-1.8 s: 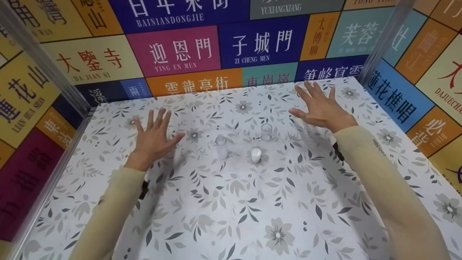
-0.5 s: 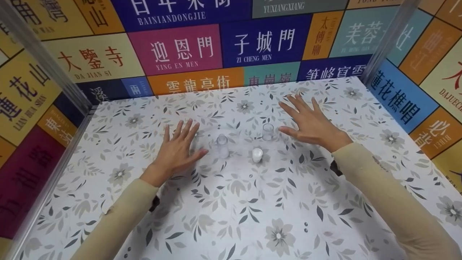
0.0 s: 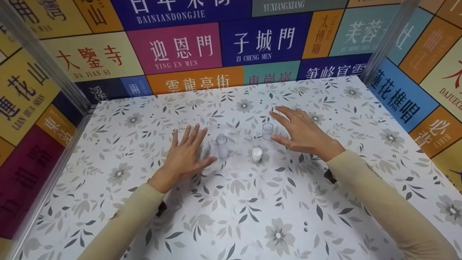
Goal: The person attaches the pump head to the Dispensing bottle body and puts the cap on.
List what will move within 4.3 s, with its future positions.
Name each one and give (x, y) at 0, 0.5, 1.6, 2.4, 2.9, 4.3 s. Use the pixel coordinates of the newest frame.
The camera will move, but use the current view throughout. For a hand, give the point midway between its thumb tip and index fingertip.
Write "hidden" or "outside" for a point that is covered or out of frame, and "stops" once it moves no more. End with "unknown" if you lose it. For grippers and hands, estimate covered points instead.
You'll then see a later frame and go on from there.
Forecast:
white pump head: (257, 154) (257, 154) (257, 154) (257, 152) (256, 152) (248, 135)
left hand: (216, 140) (221, 145) (228, 142) (231, 137) stops
right hand: (275, 122) (270, 133) (261, 147) (259, 147) (258, 152) (250, 133)

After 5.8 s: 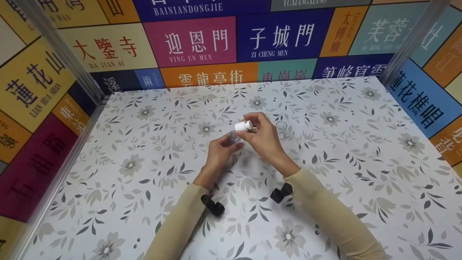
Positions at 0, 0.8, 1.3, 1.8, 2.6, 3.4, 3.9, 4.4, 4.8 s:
white pump head: (243, 126) (237, 123) (236, 125) (234, 128) stops

